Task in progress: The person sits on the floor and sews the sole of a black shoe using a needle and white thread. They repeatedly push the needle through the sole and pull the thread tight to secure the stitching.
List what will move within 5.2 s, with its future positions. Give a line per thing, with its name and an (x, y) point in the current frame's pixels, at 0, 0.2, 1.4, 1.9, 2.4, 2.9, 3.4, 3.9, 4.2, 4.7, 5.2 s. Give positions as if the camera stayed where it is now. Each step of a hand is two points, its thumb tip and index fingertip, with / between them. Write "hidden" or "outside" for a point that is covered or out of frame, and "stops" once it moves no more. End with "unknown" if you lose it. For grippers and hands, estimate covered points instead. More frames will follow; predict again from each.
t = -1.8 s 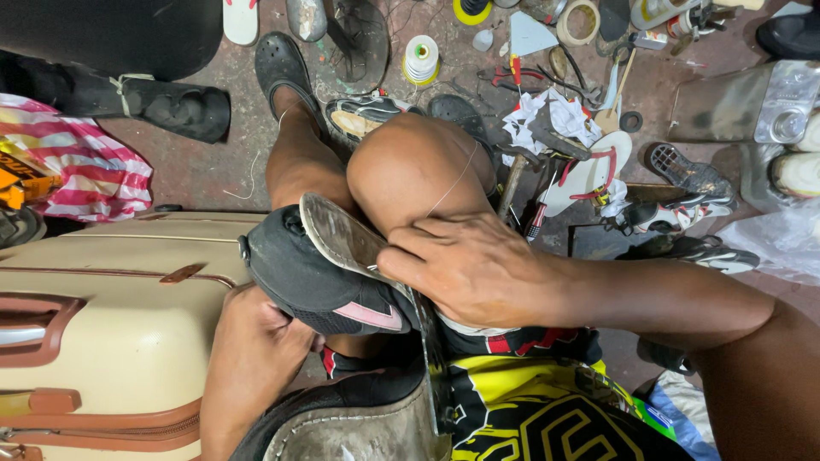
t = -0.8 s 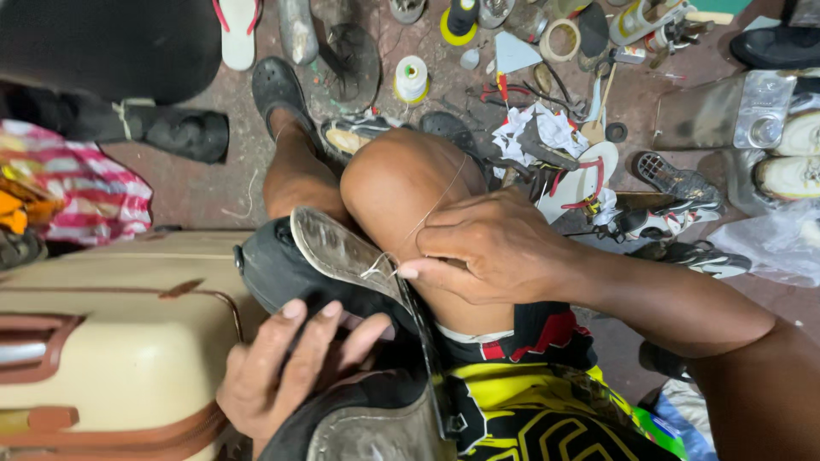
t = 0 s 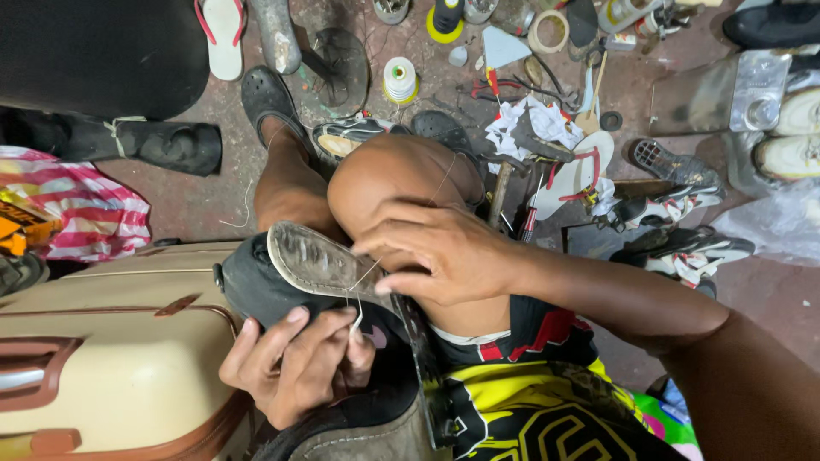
black shoe with pink logo: (314, 284) (308, 299) (306, 298) (300, 301) (321, 306) (312, 306) (318, 304) (315, 311) (319, 307) (293, 309) (283, 307)
wooden-handled stitching needle: (382, 262) (408, 273) (554, 86) (508, 168) (447, 275) (387, 279) (407, 284) (395, 283) (427, 259) (337, 280) (286, 254)
white thread: (357, 301) (344, 306) (412, 245) (381, 285) (380, 280) (361, 286) (373, 284) (373, 290) (371, 285) (373, 243) (376, 200)
left hand: (352, 334)/(335, 336) (353, 345)/(344, 337) (432, 348)/(315, 294) (425, 345)/(307, 295) (298, 325)/(296, 312) (207, 333)/(218, 368) (286, 325)/(285, 315) (298, 322)/(301, 303) (277, 322)/(285, 295) (314, 319)/(302, 278) (319, 306)/(300, 268)
right hand: (381, 300)/(377, 277) (401, 288)/(399, 281) (547, 88)/(555, 77) (454, 280)/(430, 249) (433, 307)/(407, 245) (349, 324)/(336, 253) (388, 329)/(358, 232) (385, 303)/(380, 280) (392, 280)/(406, 276) (296, 284)/(318, 293) (238, 265)/(270, 271)

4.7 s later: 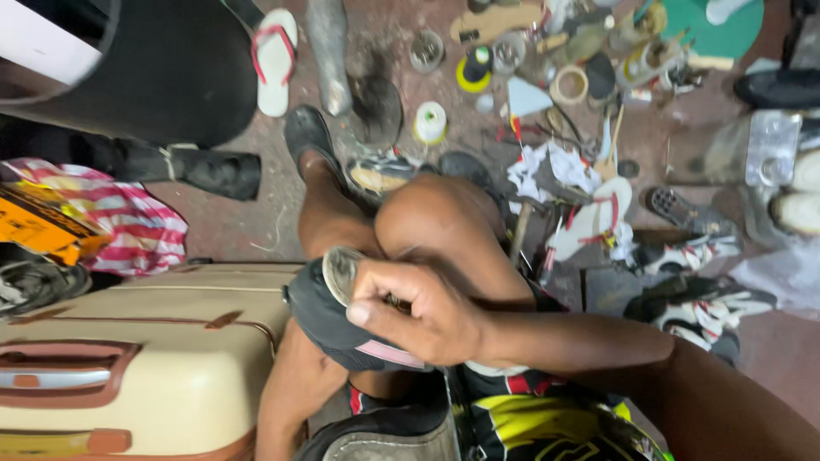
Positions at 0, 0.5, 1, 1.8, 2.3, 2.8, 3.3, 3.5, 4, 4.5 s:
black shoe with pink logo: (343, 327) (334, 323) (371, 317) (369, 321) (361, 318) (362, 318) (357, 323) (355, 324) (359, 324) (368, 326)
wooden-handled stitching needle: (395, 302) (347, 275) (520, 257) (441, 318) (432, 318) (426, 314) (401, 311) (396, 311) (389, 307) (427, 304)
white thread: (421, 268) (427, 228) (447, 248) (463, 256) (449, 253) (444, 253) (447, 248) (448, 246) (454, 245) (467, 234)
left hand: (354, 336)/(345, 296) (362, 325)/(344, 287) (321, 341)/(333, 293) (371, 332)/(361, 322) (363, 337)/(361, 323) (366, 333)/(363, 324) (372, 333)/(359, 318) (370, 329)/(354, 315) (372, 323)/(355, 312) (314, 363)/(310, 350)
right hand: (359, 304)/(375, 313) (304, 282)/(330, 290) (508, 225)/(488, 234) (450, 323)/(426, 310) (442, 320)/(409, 309) (443, 317)/(403, 307) (447, 327)/(398, 309) (439, 331)/(402, 312) (425, 326)/(402, 312) (419, 322)/(410, 310)

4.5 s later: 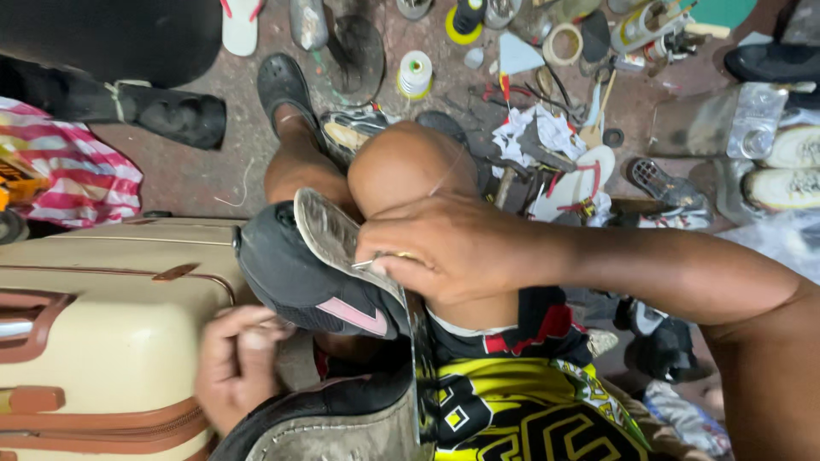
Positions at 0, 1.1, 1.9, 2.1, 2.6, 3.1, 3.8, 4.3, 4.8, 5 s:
black shoe with pink logo: (324, 279) (331, 283) (326, 284) (327, 283) (328, 281) (329, 281) (331, 276) (333, 277) (338, 267) (329, 265)
wooden-handled stitching needle: (391, 257) (375, 271) (375, 270) (379, 269) (378, 269) (369, 268) (375, 262) (416, 259) (417, 267) (423, 293)
white thread: (438, 186) (438, 184) (438, 183) (439, 183) (441, 184) (436, 186) (455, 172) (390, 250) (387, 255) (377, 308)
left hand: (268, 321)/(265, 307) (307, 289)/(313, 305) (327, 299)/(325, 290) (325, 300)/(327, 293) (313, 289)/(319, 307) (322, 299)/(324, 291) (325, 299)/(324, 299) (323, 332)/(278, 317) (376, 285)/(363, 283) (350, 289)/(344, 300)
right hand: (381, 276)/(372, 264) (390, 279)/(376, 266) (390, 276)/(376, 265) (393, 274)/(377, 262) (392, 275)/(375, 263) (405, 287)/(377, 266) (381, 272)/(411, 251) (426, 264)/(454, 246) (409, 298)/(448, 273) (413, 326)/(420, 284)

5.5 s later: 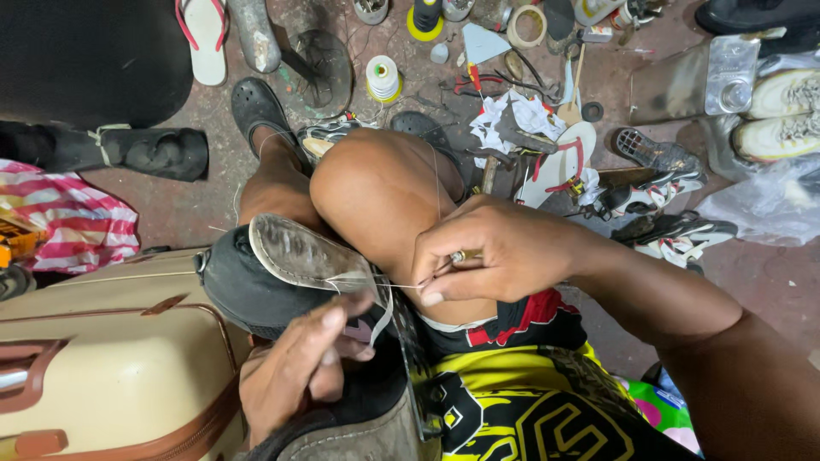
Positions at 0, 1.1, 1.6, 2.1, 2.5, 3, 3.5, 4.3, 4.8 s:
wooden-handled stitching needle: (459, 257) (471, 301) hidden hidden hidden (403, 265) (378, 271) (383, 280) (339, 262)
white thread: (382, 307) (373, 327) (348, 303) (381, 254) (363, 318) (363, 267) (350, 280) (356, 289) (377, 241)
left hand: (342, 348)/(328, 305) (398, 339)/(300, 267) (408, 345)/(287, 278) (405, 342)/(259, 277) (361, 331)/(273, 303) (293, 322)/(299, 312) (192, 336)/(185, 335) (270, 321)/(264, 294) (302, 313)/(299, 282)
right hand: (431, 300)/(427, 290) (431, 353)/(422, 326) (371, 283)/(367, 265) (613, 38)/(630, 10) (392, 294)/(355, 261) (374, 322)/(347, 236) (342, 315)/(317, 243) (381, 292)/(387, 285) (291, 279)/(316, 288)

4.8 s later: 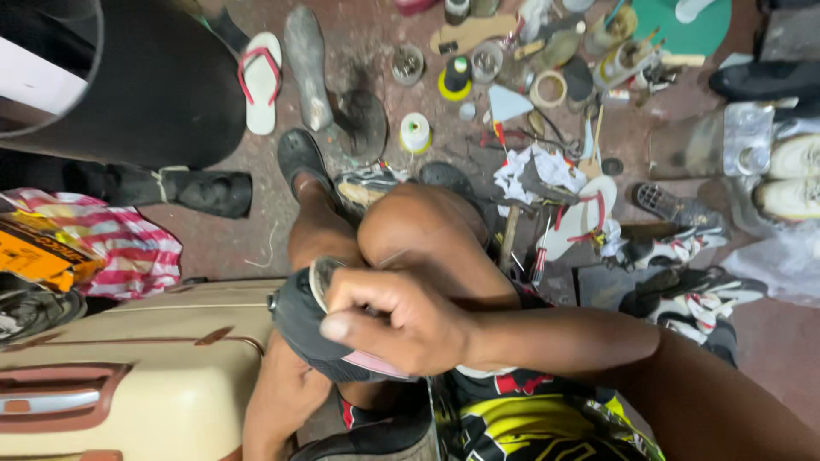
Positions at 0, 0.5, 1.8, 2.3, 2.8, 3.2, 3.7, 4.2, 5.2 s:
black shoe with pink logo: (333, 333) (329, 340) (341, 347) (337, 348) (327, 344) (326, 340) (336, 347) (339, 344) (355, 344)
wooden-handled stitching needle: (374, 311) (345, 292) (386, 289) (386, 328) (374, 339) (359, 330) hidden hidden (423, 320)
white thread: (404, 285) (423, 240) (446, 235) (446, 235) (446, 235) (430, 244) (429, 246) (433, 239) (441, 229)
left hand: (332, 351)/(330, 321) (345, 334)/(335, 298) (334, 360)/(324, 335) (317, 349)/(312, 327) (320, 348)/(314, 326) (328, 347)/(324, 327) (336, 340)/(322, 326) (337, 336)/(318, 325) (336, 361)/(332, 349)
right hand: (332, 328)/(352, 334) (305, 297)/(329, 307) (355, 326)/(337, 277) (400, 328)/(380, 319) (391, 341)/(356, 331) (404, 359)/(357, 332) (411, 356)/(369, 329) (386, 339)/(367, 330) (408, 334)/(392, 329)

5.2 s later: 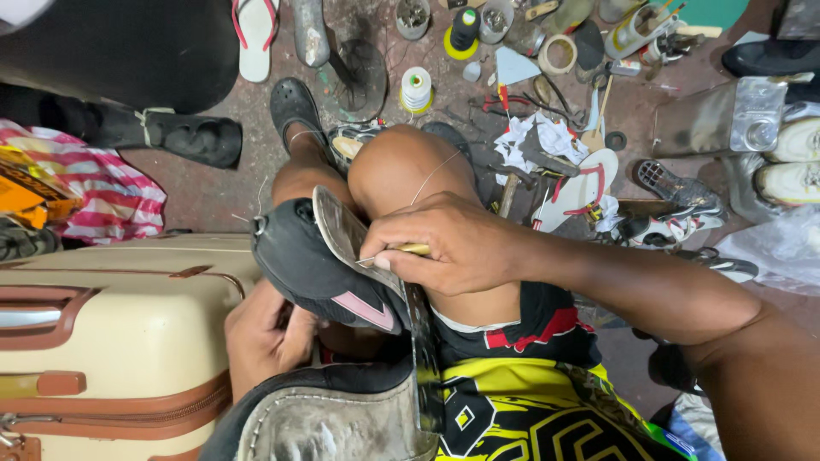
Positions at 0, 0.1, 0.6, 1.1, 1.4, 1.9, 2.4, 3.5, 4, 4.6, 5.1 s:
black shoe with pink logo: (331, 273) (338, 274) (342, 289) (342, 274) (338, 278) (345, 277) (341, 280) (337, 280) (322, 287) (323, 272) (308, 281)
wooden-handled stitching needle: (404, 251) (413, 248) (433, 257) (441, 252) (407, 274) (441, 255) (432, 259) (380, 276) (428, 233) (425, 251) (429, 294)
white thread: (432, 175) (436, 169) (430, 178) (440, 173) (443, 177) (446, 172) (437, 176) (429, 186) (382, 260) (369, 259) (377, 248)
left hand: (310, 291)/(306, 279) (321, 293)/(322, 280) (341, 317)/(337, 302) (253, 299)/(284, 308) (276, 284)/(295, 280) (327, 305)/(321, 294) (244, 295)/(260, 309) (336, 314)/(325, 308) (283, 319)/(243, 300) (395, 294)/(395, 280) (362, 310)/(357, 290)
right hand: (387, 263)/(371, 258) (392, 261)/(379, 260) (410, 276)/(396, 276) (413, 271)/(399, 271) (410, 274)/(396, 272) (416, 271)/(402, 269) (405, 271)/(391, 269) (404, 288)/(399, 268) (422, 246)/(458, 227) (407, 268)/(440, 254) (423, 309)/(434, 280)

